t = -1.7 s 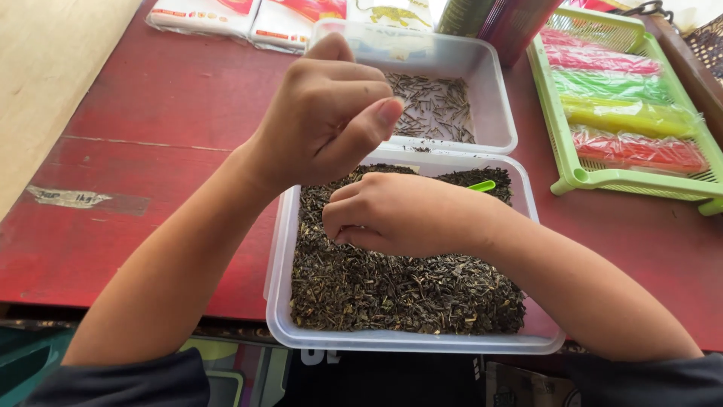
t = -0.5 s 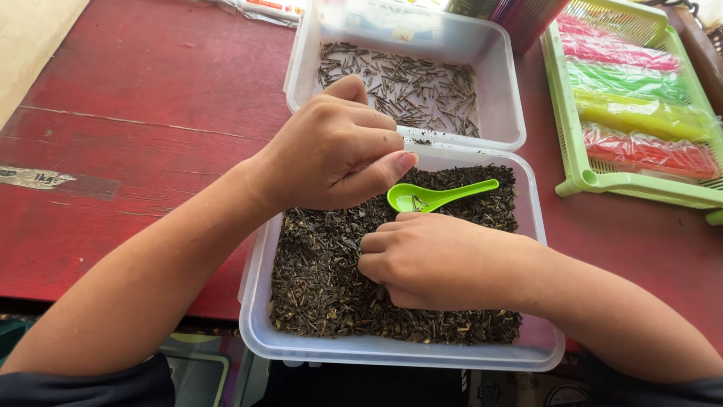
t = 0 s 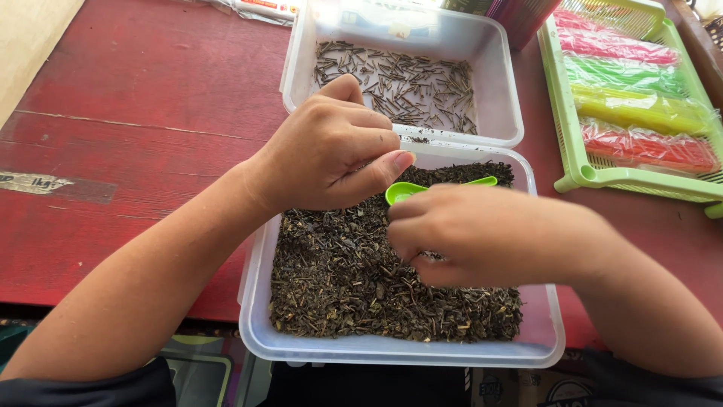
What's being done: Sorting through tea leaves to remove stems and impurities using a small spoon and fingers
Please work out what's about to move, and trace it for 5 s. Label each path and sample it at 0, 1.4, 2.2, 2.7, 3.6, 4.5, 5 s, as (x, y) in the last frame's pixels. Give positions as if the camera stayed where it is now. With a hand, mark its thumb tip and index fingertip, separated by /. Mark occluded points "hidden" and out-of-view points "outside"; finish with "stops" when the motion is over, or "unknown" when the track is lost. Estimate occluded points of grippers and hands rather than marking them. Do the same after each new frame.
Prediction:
left hand: (406, 155)/(363, 171) (414, 188)/(405, 189) (413, 190)/(404, 190) (412, 181)/(416, 187) (411, 194)/(406, 193) (401, 184)/(389, 179) (404, 185)/(389, 178)
right hand: (415, 269)/(420, 265) (435, 185)/(430, 185) (432, 193)/(437, 197) (433, 186)/(436, 190) (430, 188)/(432, 192) (435, 188)/(445, 193) (433, 193)/(442, 196)

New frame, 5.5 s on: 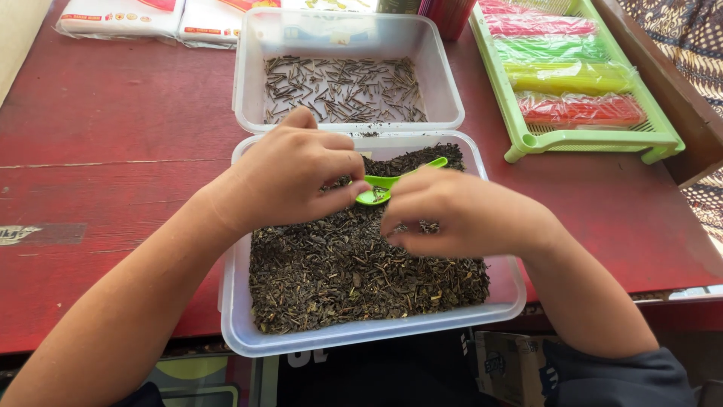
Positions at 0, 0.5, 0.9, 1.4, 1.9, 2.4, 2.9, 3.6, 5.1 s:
left hand: (365, 185)/(350, 182) (363, 223)/(343, 226) (376, 190)/(345, 200) (379, 188)/(350, 196) (377, 188)/(358, 193) (380, 189)/(356, 197) (380, 187)/(358, 196) (387, 204)/(372, 191) (372, 185)/(358, 185)
right hand: (393, 240)/(392, 240) (391, 272)/(382, 270) (395, 275)/(391, 273) (398, 278)/(392, 276) (390, 253)/(386, 255) (382, 249)/(382, 249) (384, 236)/(368, 238) (391, 189)/(393, 174) (431, 239)/(433, 244)

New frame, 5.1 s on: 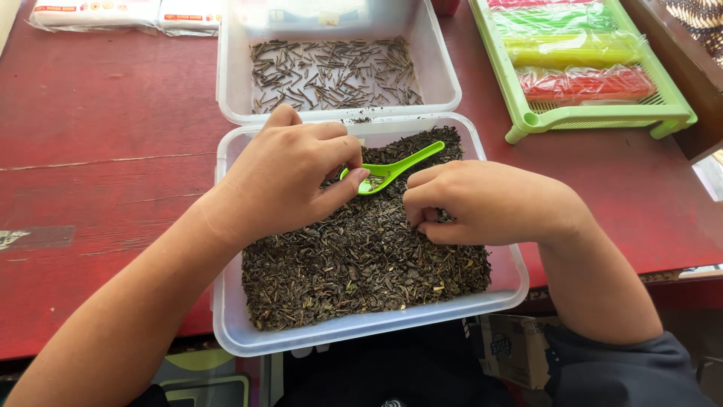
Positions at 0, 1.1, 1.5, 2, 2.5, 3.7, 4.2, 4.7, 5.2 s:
small pale tea stem: hidden hidden hidden hidden hidden (368, 189) (370, 180) (370, 172) hidden
left hand: (363, 173)/(349, 173) (370, 204)/(362, 194) (366, 197)/(358, 193) (371, 197)/(358, 186) (354, 213)/(343, 213) (362, 187)/(354, 181) (366, 175)/(356, 176) (346, 145)/(344, 125) (340, 157)/(331, 157)
right hand: (428, 227)/(429, 232) (431, 211)/(427, 212) (413, 216)/(418, 217) (382, 194)/(385, 188) (380, 173)/(391, 172) (376, 193)/(381, 196) (378, 178)/(379, 185) (379, 172)/(382, 171) (413, 127)/(405, 127)

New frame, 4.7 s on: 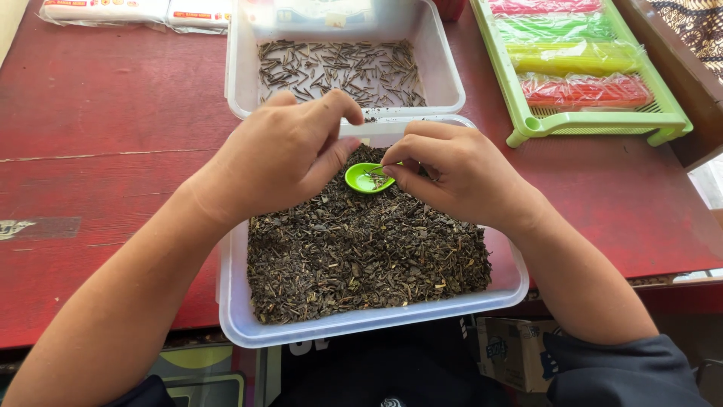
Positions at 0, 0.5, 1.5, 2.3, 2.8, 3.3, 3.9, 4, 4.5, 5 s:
left hand: (355, 142)/(353, 123) (347, 154)/(338, 154) (326, 207)/(276, 216) (341, 282)/(292, 264) (328, 206)/(311, 220) (318, 218)/(315, 221) (306, 176)/(289, 178) (311, 158)/(298, 158) (296, 134)/(307, 129) (284, 140)/(291, 148)
right hand: (386, 169)/(389, 168) (420, 126)/(413, 125) (448, 185)/(445, 185) (444, 194)/(461, 203) (440, 188)/(452, 196) stops

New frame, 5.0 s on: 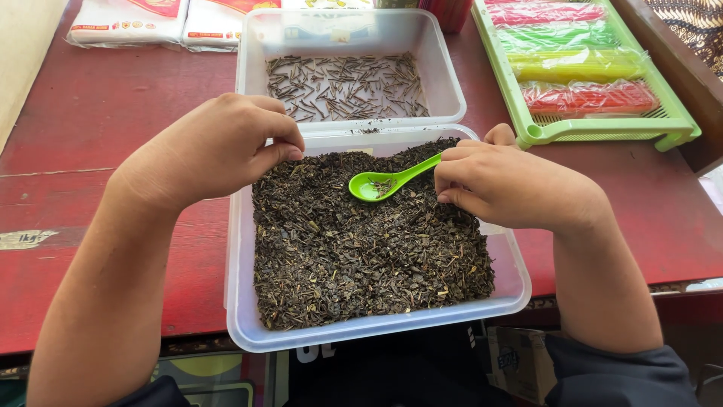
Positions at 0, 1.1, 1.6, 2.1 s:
left hand: (290, 152)/(297, 159) (256, 158)/(266, 129) (265, 148)/(266, 124) (262, 159)/(270, 115)

